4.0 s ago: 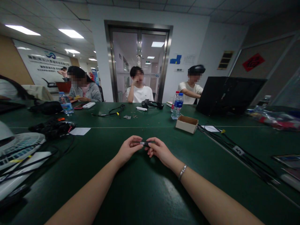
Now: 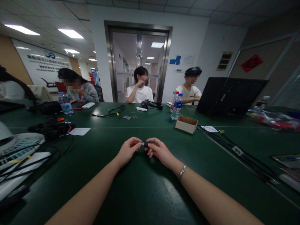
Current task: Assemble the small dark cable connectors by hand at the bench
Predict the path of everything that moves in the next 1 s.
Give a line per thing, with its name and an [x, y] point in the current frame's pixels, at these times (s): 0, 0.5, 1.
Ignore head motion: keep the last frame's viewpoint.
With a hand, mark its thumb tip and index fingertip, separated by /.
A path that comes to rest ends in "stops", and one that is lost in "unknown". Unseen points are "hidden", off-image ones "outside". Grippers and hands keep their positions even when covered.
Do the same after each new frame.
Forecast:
right hand: [148, 144]/[147, 142] [148, 144]/[147, 142] [144, 150]/[145, 145]

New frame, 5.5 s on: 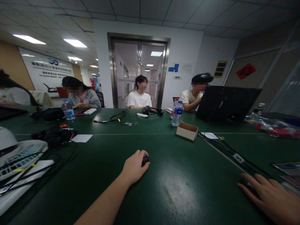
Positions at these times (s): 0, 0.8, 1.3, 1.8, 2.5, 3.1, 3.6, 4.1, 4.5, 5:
black connector body: [248, 186] [256, 189] stops
black connector body: [145, 161] [145, 161] [145, 161] [146, 160] [153, 156] stops
left hand: [149, 163]/[148, 157] [148, 163]/[148, 158] [149, 163]/[149, 158] [150, 163]/[150, 156] [147, 156]/[147, 152] [145, 151]/[143, 148] [147, 154]/[145, 150] [147, 154]/[145, 151] [147, 154]/[145, 151] [145, 152]/[144, 150]

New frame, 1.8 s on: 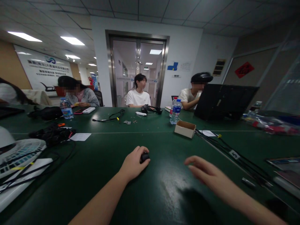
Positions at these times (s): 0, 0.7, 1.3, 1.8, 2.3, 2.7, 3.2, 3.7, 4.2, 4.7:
black connector body: [144, 157] [151, 153] stops
left hand: [149, 160]/[149, 153] [146, 153]/[145, 149] [144, 148]/[141, 146] [145, 151]/[143, 148] [145, 151]/[143, 148] [146, 151]/[144, 148] [143, 149]/[143, 148] [144, 151]/[142, 147] stops

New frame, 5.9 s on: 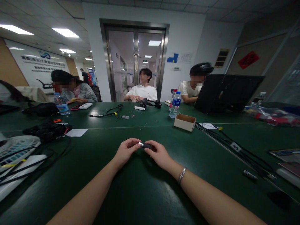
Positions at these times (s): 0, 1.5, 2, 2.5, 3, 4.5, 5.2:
right hand: [145, 149]/[143, 146] [147, 145]/[147, 142] [147, 146]/[146, 142] [147, 144]/[146, 144] [148, 143]/[146, 143] [148, 142]/[146, 144] [148, 146]/[147, 142]

